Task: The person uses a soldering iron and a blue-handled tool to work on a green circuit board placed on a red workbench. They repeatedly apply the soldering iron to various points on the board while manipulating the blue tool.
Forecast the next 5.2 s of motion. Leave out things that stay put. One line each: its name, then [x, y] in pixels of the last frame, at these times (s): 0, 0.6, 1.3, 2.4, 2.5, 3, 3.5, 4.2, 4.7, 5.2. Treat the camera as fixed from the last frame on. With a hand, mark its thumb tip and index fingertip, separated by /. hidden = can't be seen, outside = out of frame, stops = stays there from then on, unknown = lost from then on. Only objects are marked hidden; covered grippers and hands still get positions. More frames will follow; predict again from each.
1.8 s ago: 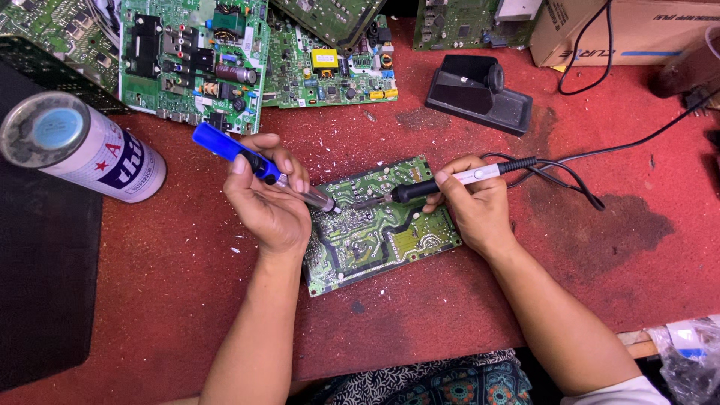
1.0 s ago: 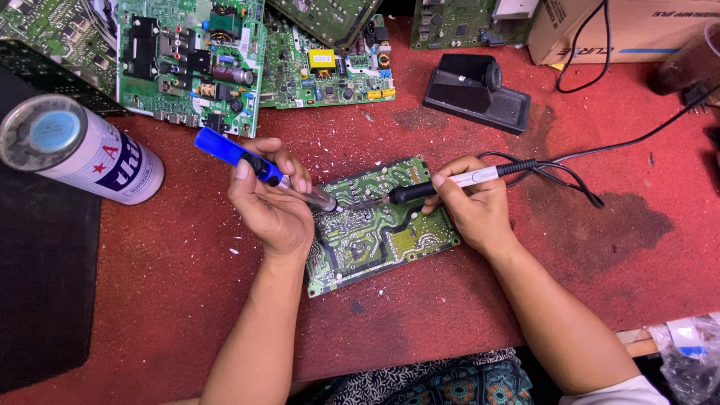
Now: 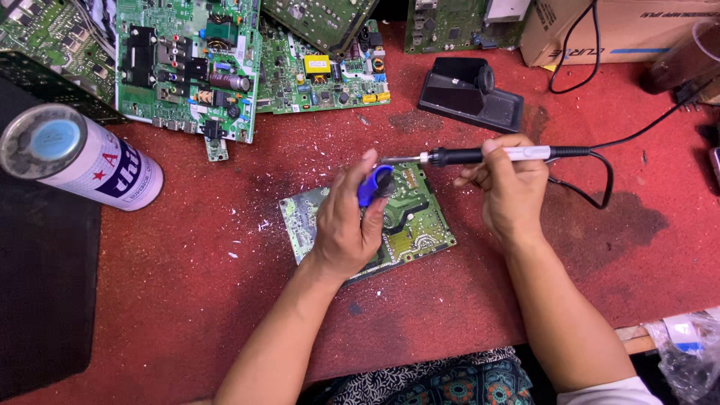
blue desoldering pump: [375, 186] [222, 178] [224, 176] [235, 164] [237, 164] [286, 171] [287, 171] stops
white and black soldering iron: [486, 155] [468, 155] [466, 135] [469, 141] [469, 147] [447, 169] [448, 168] [448, 170] [450, 183] [450, 186]
left hand: [375, 196]/[369, 153] [186, 164]/[239, 160] [203, 162]/[212, 141] [240, 146]/[217, 124] [241, 148]/[217, 123] [299, 157]/[273, 123] [300, 159]/[274, 124] [301, 159]/[275, 127] [304, 163]/[277, 130] [306, 163]/[276, 130]
right hand: [487, 143]/[488, 149] [475, 141]/[474, 148] [476, 123]/[476, 131] [484, 118]/[475, 136] [481, 123]/[471, 141] [445, 151]/[442, 163] [451, 149]/[447, 160] [448, 150]/[444, 161] [446, 165]/[443, 176] [446, 171]/[445, 184]

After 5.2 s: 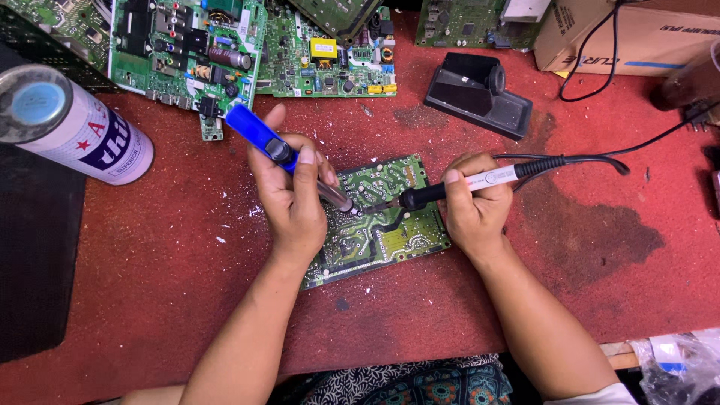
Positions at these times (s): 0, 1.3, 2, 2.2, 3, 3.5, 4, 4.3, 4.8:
blue desoldering pump: [290, 160] [308, 167] [303, 190] [208, 168] [192, 153] [245, 149] [264, 151] stops
white and black soldering iron: [453, 187] [459, 171] [476, 163] [467, 167] [432, 178] [450, 170] [448, 173] stops
left hand: [306, 149]/[277, 113] [324, 160]/[300, 122] [342, 239]/[313, 166] [201, 166]/[250, 172] [189, 144]/[167, 108] [250, 141]/[231, 108] [268, 145]/[253, 111] stops
right hand: [451, 170]/[449, 184] [457, 154]/[453, 165] [484, 145]/[478, 157] [474, 146]/[469, 158] [430, 170]/[429, 171] [455, 156]/[452, 162] [448, 160]/[448, 166] stops

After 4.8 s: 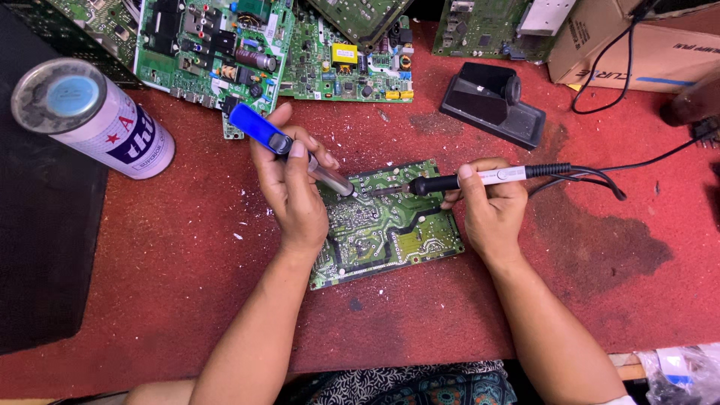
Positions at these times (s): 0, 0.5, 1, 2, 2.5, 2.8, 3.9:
blue desoldering pump: [291, 151] [295, 152] [298, 155] [303, 161] [323, 162] [406, 189] [220, 146]
white and black soldering iron: [462, 180] [461, 192] [459, 199] [446, 240] [451, 233] [490, 208] [464, 204]
left hand: [297, 145]/[284, 112] [300, 147]/[288, 112] [303, 150]/[291, 115] [308, 158]/[295, 122] [339, 164]/[322, 126] [407, 197]/[396, 146] [209, 137]/[189, 102]
right hand: [463, 166]/[462, 174] [456, 183]/[458, 193] [453, 192]/[455, 200] [434, 224]/[437, 236] [440, 216]/[448, 230] [486, 193]/[487, 213] [462, 191]/[472, 203]

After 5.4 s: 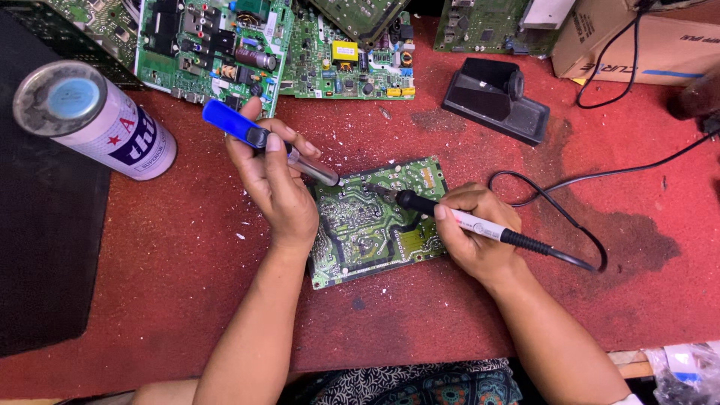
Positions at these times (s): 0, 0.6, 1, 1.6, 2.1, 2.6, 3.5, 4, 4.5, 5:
blue desoldering pump: [271, 144] [272, 143] [275, 144] [283, 143] [283, 144] [282, 144] [282, 144] [284, 147] [289, 150] [298, 150]
white and black soldering iron: [447, 214] [445, 216] [444, 213] [453, 202] [454, 205] [441, 217] [437, 221] stops
left hand: [272, 139]/[254, 109] [273, 140]/[257, 108] [276, 140]/[263, 111] [288, 143]/[280, 110] [288, 142]/[280, 109] [288, 142]/[278, 109] [287, 142]/[279, 111] [286, 146]/[276, 113] [290, 148]/[282, 115] [295, 152]/[285, 117]
right hand: [438, 202]/[446, 210] [436, 205]/[441, 211] [435, 202]/[441, 210] [441, 194]/[446, 205] [445, 195]/[450, 203] [431, 208]/[442, 219] [428, 211]/[436, 221] stops

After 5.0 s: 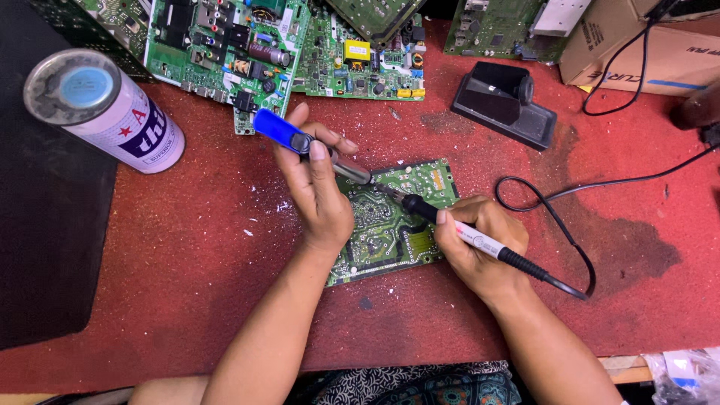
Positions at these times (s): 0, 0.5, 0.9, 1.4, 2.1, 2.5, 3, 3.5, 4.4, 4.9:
blue desoldering pump: [313, 147] [324, 151] [390, 146] [358, 147] [341, 183] [341, 183] [341, 183] [320, 175] [265, 117] [273, 128]
white and black soldering iron: [449, 224] [475, 224] [496, 211] [513, 196] [505, 185] [508, 183] [504, 183] [502, 186] [478, 189] [461, 189]
left hand: [312, 149]/[303, 113] [326, 152]/[316, 114] [402, 160]/[389, 115] [384, 149]/[387, 141] [290, 152]/[329, 143] [276, 156]/[295, 175] [259, 156]/[292, 176] [290, 208]/[291, 183] [254, 99]/[270, 72] [264, 113]/[276, 90]
right hand: [443, 210]/[449, 225] [469, 205]/[477, 225] [494, 195]/[499, 212] [517, 181]/[518, 198] [502, 167]/[501, 180] [507, 165]/[505, 179] [503, 165]/[502, 178] [498, 168]/[497, 181] [472, 176]/[472, 185] [456, 180]/[453, 177]

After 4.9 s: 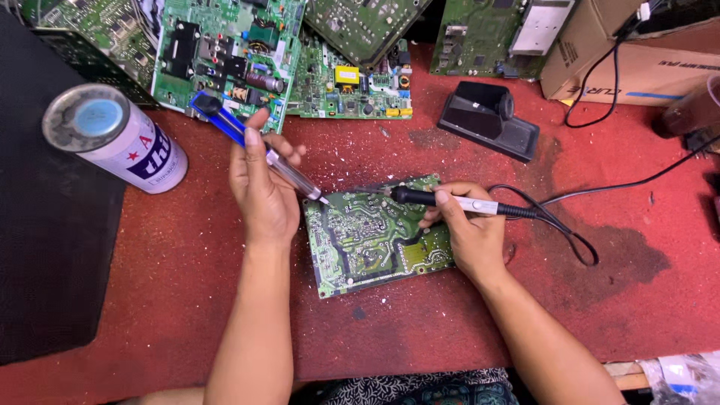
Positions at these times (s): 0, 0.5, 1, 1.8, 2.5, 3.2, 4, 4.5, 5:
white and black soldering iron: [442, 200] [432, 207] [431, 207] [433, 206] [420, 229] [392, 262] [403, 252] stops
left hand: [252, 135]/[265, 113] [264, 139]/[276, 117] stops
right hand: [437, 192]/[435, 189] [423, 201]/[422, 196] [423, 201]/[422, 196] [425, 199]/[424, 196] [408, 225]/[408, 225] [382, 268]/[387, 268] [393, 258]/[394, 253] stops

